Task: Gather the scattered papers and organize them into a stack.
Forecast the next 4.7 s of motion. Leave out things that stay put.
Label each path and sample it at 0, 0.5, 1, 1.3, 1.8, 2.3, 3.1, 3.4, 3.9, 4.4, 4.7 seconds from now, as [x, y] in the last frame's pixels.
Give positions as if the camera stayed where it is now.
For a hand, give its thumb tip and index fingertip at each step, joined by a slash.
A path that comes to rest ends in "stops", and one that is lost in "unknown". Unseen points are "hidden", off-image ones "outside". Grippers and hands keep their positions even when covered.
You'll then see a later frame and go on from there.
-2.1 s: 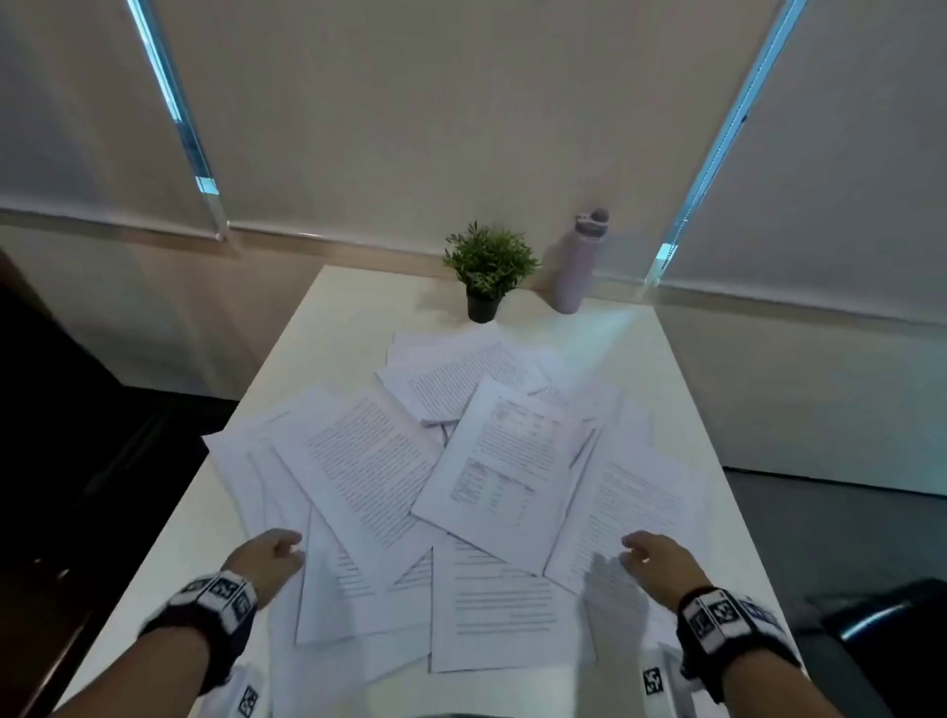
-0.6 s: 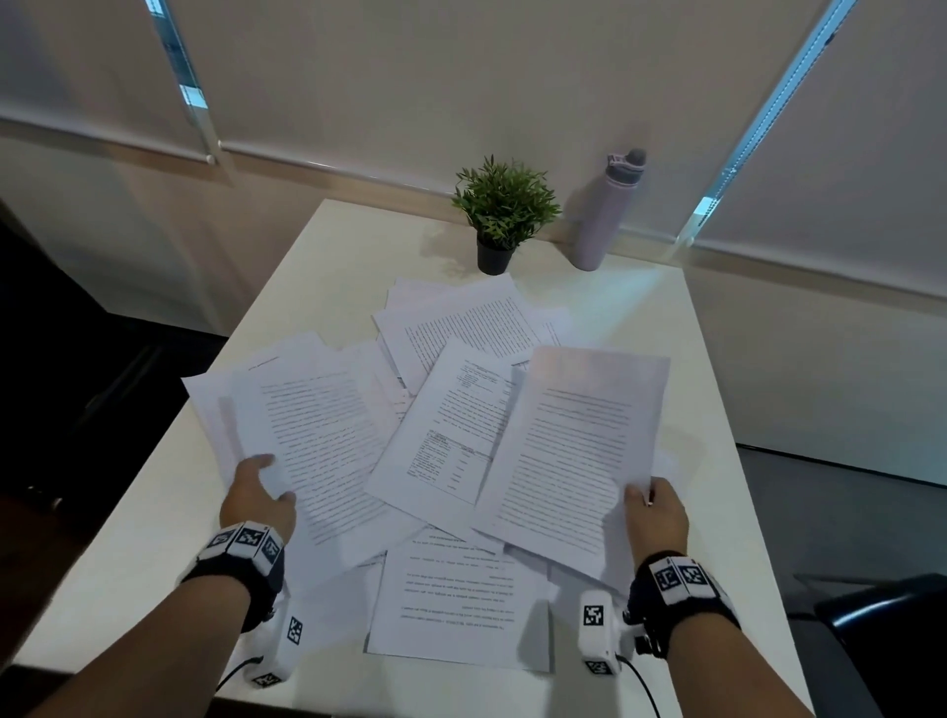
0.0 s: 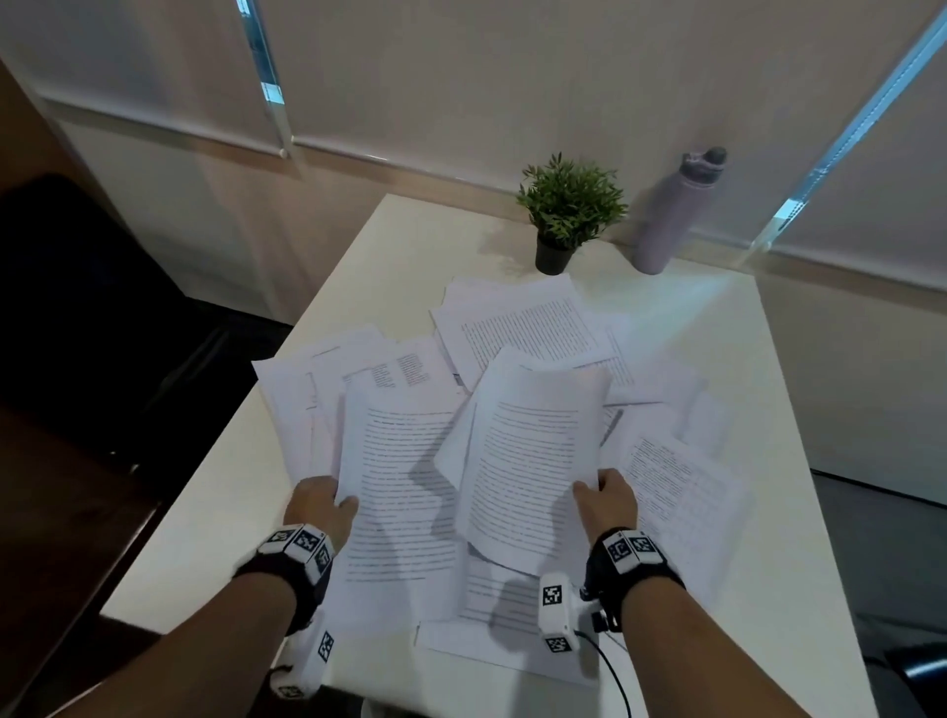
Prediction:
stack of printed papers: [466, 481] [492, 512] [519, 495] [624, 504] [626, 498] [509, 466] [462, 517] [445, 522] [443, 509] [466, 484] [516, 400]
left hand: [352, 495]/[340, 505] [314, 498]/[311, 492] [326, 465]/[305, 458] [372, 464]/[353, 469] [323, 478]/[297, 438] [327, 458]/[327, 443] [338, 494]/[282, 471] [317, 507]/[321, 482] [290, 509]/[292, 484] [378, 469]/[383, 450] [454, 435]/[444, 387]
right hand: [580, 486]/[585, 485] [620, 537]/[618, 545] [631, 545]/[632, 519] [701, 546]/[701, 558] [707, 533]/[733, 502] [653, 472]/[647, 451] [573, 523]/[564, 518] [542, 534]/[544, 499] [556, 519]/[555, 486] [547, 485]/[560, 455] [600, 448]/[594, 431]

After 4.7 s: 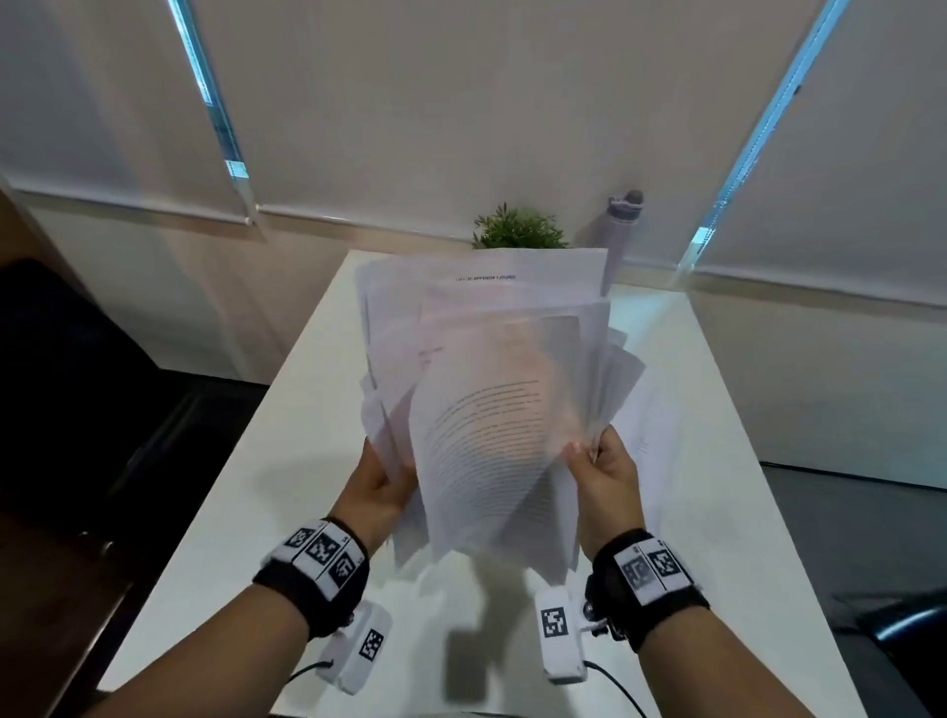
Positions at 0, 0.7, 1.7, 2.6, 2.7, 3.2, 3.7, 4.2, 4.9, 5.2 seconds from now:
stack of printed papers: [491, 415] [517, 409] [518, 480] [517, 461] [513, 468] [501, 451] [508, 447] [513, 457] [503, 472] [496, 472]
left hand: [442, 450]/[428, 411] [457, 449]/[446, 419] [443, 492]/[452, 442] [445, 459]/[449, 426] [450, 450]/[460, 428] [444, 421]/[453, 409] [450, 418]/[442, 401] [454, 443]/[443, 415] [453, 464]/[446, 427] [446, 448]/[443, 438]
right hand: [568, 449]/[561, 434] [590, 458]/[588, 429] [603, 503]/[607, 434] [602, 472]/[622, 404] [591, 459]/[609, 405] [590, 507]/[628, 429] [577, 445]/[575, 413] [566, 463]/[587, 422] [563, 486]/[572, 431] [542, 479]/[554, 441]

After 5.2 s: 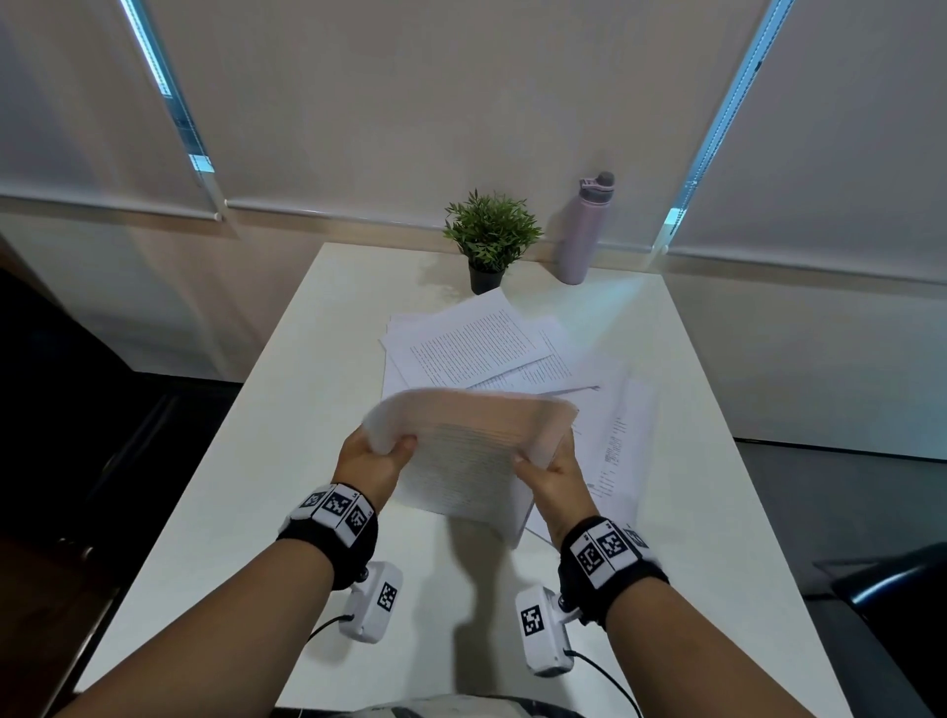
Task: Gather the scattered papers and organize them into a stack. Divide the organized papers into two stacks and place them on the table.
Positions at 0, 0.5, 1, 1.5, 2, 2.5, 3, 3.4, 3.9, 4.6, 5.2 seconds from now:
stack of printed papers: [468, 456] [439, 441] [342, 443] [332, 446] [372, 473] [503, 464] [658, 502] [664, 496] stops
stack of printed papers: [503, 360] [503, 360] [499, 370] [489, 416] [495, 492] [376, 473] [433, 498] [416, 507] [402, 513] [400, 542] [413, 568]
left hand: [416, 434]/[412, 424] [392, 500]/[394, 476] [288, 507]/[294, 486] [280, 503]/[285, 483] [317, 530]/[320, 506] [448, 487]/[442, 468] [436, 608]/[448, 531] [410, 539]/[418, 512] [324, 580]/[295, 497] [319, 555]/[315, 515] [288, 599]/[276, 608]
right hand: [512, 460]/[524, 423] [491, 443]/[483, 430] [498, 417]/[510, 379] [477, 475]/[465, 443] [459, 478]/[469, 454] [574, 487]/[564, 468] [735, 517]/[729, 507] [585, 489]/[578, 490] [446, 498]/[452, 503] [469, 504]/[471, 507] [538, 528]/[546, 530]

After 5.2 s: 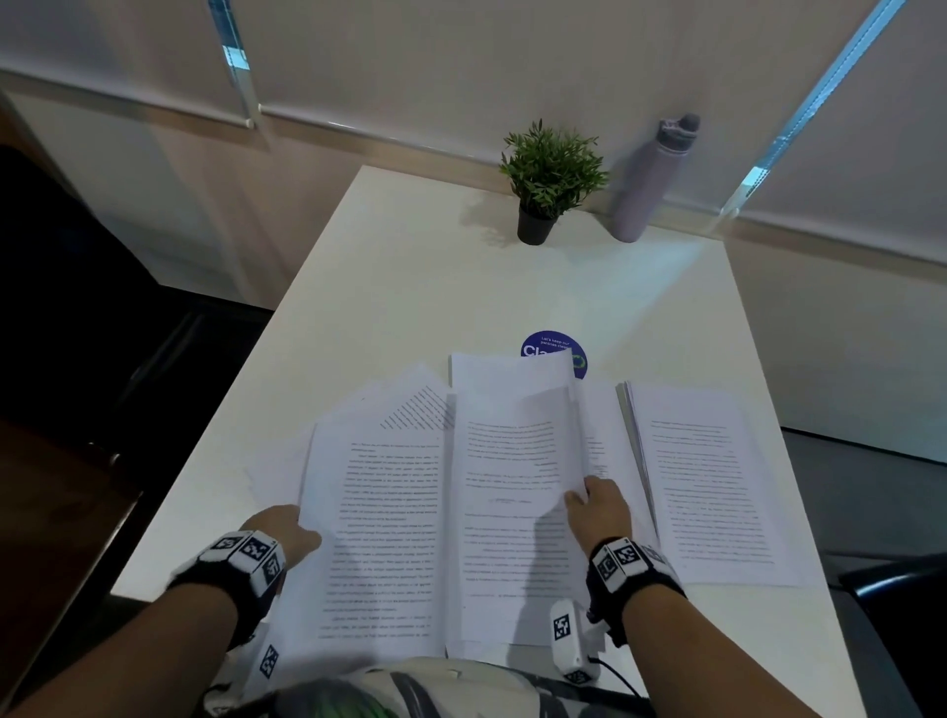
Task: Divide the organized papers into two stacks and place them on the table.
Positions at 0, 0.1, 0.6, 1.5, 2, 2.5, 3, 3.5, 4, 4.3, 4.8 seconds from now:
stack of printed papers: [444, 518] [446, 511] [456, 478] [466, 500] [463, 498] [508, 450] [428, 506] [471, 484] [502, 505] [522, 408] [530, 396]
left hand: [318, 533]/[305, 540] [326, 518]/[307, 527] [279, 457]/[291, 441] [349, 458]/[339, 443] [345, 444]/[342, 431] [257, 434]/[249, 437] [286, 502]/[263, 468] [367, 454]/[360, 426] [443, 481]/[436, 469] [450, 437]/[425, 378] [461, 375]/[455, 358]
right hand: [573, 494]/[579, 496] [562, 490]/[569, 468] [616, 457]/[612, 461] [593, 486]/[604, 484] [595, 472]/[593, 456] [641, 422]/[633, 420] [567, 478]/[566, 481] [584, 491]/[585, 472] [557, 510]/[551, 475] [580, 467]/[575, 434] [620, 383]/[663, 320]

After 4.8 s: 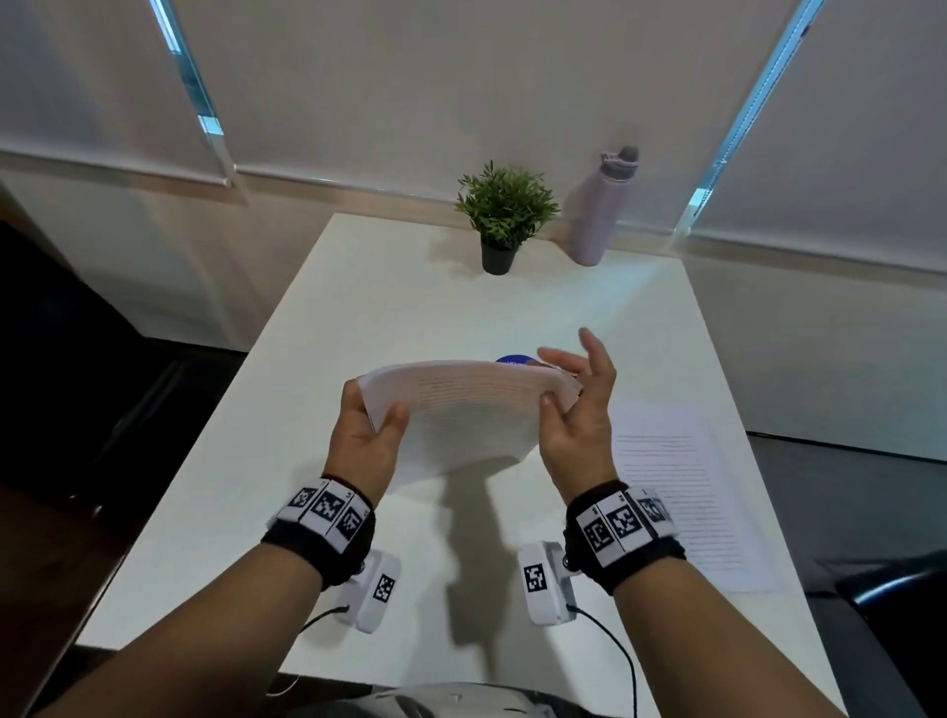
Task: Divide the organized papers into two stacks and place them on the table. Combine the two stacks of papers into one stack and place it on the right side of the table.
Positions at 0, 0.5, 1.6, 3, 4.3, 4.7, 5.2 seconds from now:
stack of printed papers: [684, 481] [684, 481] [538, 481] hidden hidden hidden hidden
stack of printed papers: [465, 415] [476, 416] [466, 502] [455, 432] [463, 429] [468, 420] [388, 397]
left hand: [403, 399]/[392, 383] [411, 434]/[413, 412] [406, 489]/[395, 487] [406, 409]/[390, 393] [400, 417]/[391, 385] [401, 410]/[403, 390] [335, 417]/[315, 417]
right hand: [553, 397]/[578, 335] [587, 381]/[584, 341] [565, 530]/[577, 492] [546, 412]/[531, 353] [541, 422]/[552, 373] [542, 400]/[540, 387] [489, 436]/[480, 430]

